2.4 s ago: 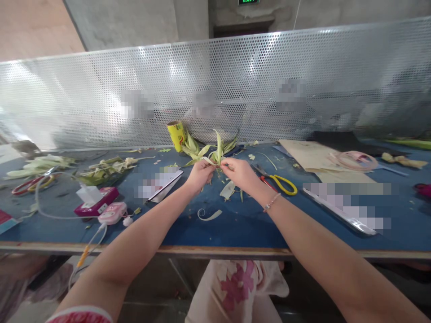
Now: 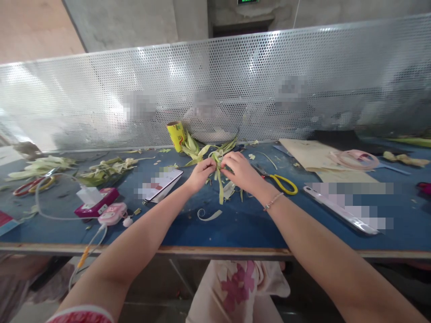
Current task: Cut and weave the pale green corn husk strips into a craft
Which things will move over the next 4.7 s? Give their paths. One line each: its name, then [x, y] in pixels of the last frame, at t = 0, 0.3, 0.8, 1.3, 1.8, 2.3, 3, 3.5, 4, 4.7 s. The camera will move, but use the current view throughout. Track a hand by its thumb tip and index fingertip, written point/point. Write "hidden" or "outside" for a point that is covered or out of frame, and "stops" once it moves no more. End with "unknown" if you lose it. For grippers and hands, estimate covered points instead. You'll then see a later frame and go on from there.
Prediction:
left hand: [216, 167]/[213, 171] [217, 168]/[215, 172] [217, 169]/[214, 171] [213, 161]/[206, 159] [217, 167]/[217, 171] [215, 166]/[216, 169] [218, 163]/[215, 163] [217, 158]/[216, 164] [222, 162]/[219, 169] [227, 174]/[228, 172]
right hand: [222, 169]/[221, 171] [224, 169]/[224, 172] [224, 169]/[223, 174] [224, 165]/[223, 169] [223, 165]/[223, 169] [221, 166]/[221, 169] [222, 164]/[220, 167] [226, 163]/[224, 165] [224, 159]/[226, 165] [225, 158]/[226, 157]

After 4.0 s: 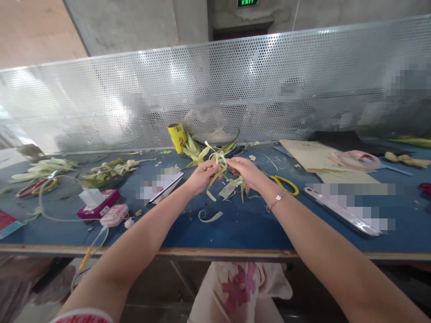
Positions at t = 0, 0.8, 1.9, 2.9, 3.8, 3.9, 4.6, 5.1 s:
left hand: [223, 164]/[220, 170] [228, 175]/[229, 173] [218, 169]/[221, 169] [208, 162]/[196, 156] [191, 153]/[188, 149] [203, 158]/[202, 152] [222, 161]/[223, 165] [228, 178]/[224, 168]
right hand: [224, 161]/[227, 167] [226, 160]/[227, 159] [215, 176]/[202, 170] [222, 159]/[221, 171] [229, 158]/[225, 159] [228, 160]/[224, 161] [227, 167]/[225, 172] [225, 160]/[228, 161]

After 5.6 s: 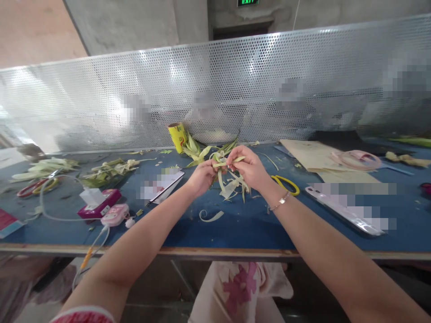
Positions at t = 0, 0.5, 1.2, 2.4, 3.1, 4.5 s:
left hand: [217, 174]/[215, 171] [216, 163]/[216, 165] [227, 168]/[219, 172] [214, 160]/[212, 163] [231, 176]/[224, 178] [225, 171]/[223, 180]
right hand: [231, 163]/[231, 158] [219, 175]/[212, 174] [220, 162]/[227, 171] [229, 161]/[229, 160] [226, 162]/[223, 161] [225, 161]/[228, 162]

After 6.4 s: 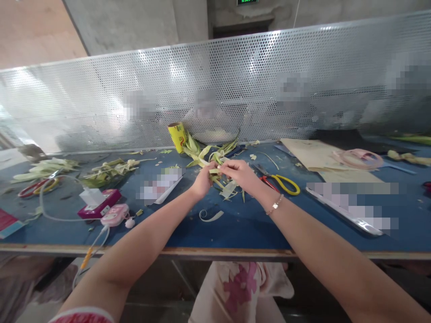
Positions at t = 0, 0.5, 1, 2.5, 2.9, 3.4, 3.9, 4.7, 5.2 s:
left hand: [217, 159]/[216, 171] [203, 154]/[218, 174] [206, 154]/[215, 171] [216, 162]/[218, 168] [218, 162]/[220, 168] [215, 160]/[215, 166] [210, 159]/[212, 163] [210, 160]/[211, 166] [215, 160]/[214, 168]
right hand: [218, 167]/[223, 177] [217, 172]/[227, 178] [215, 177]/[220, 182] [222, 164]/[228, 171] [224, 164]/[230, 171] [224, 159]/[225, 167] [227, 159]/[225, 155] [220, 161]/[224, 169] [233, 153]/[228, 159]

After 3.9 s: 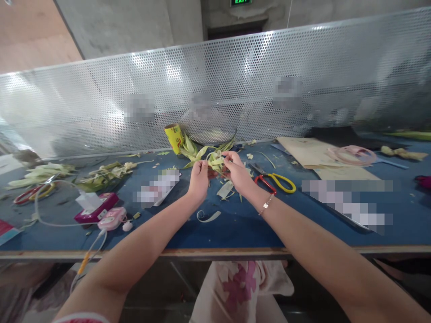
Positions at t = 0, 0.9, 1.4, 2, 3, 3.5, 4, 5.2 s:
left hand: [206, 160]/[208, 164] [206, 161]/[207, 167] [211, 161]/[210, 169] [190, 156]/[193, 164] [216, 162]/[220, 174] [213, 162]/[211, 165] [208, 161]/[205, 163] unknown
right hand: [223, 159]/[221, 156] [216, 162]/[220, 170] [228, 153]/[224, 160] [226, 154]/[220, 160] [224, 154]/[217, 160] [221, 156]/[214, 162] [215, 164]/[209, 173] [224, 154]/[219, 160]

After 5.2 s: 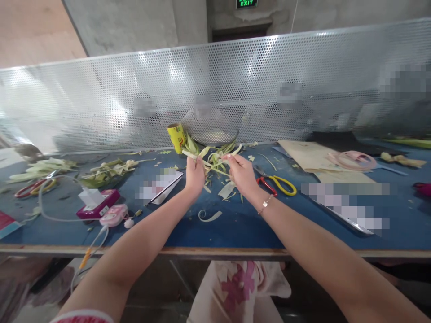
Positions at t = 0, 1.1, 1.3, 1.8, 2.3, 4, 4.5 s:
right hand: [227, 155]/[221, 161] [233, 150]/[229, 157] [234, 150]/[231, 158] [225, 155]/[223, 164] [221, 162]/[225, 170] [217, 161]/[222, 168] [221, 158]/[225, 163]

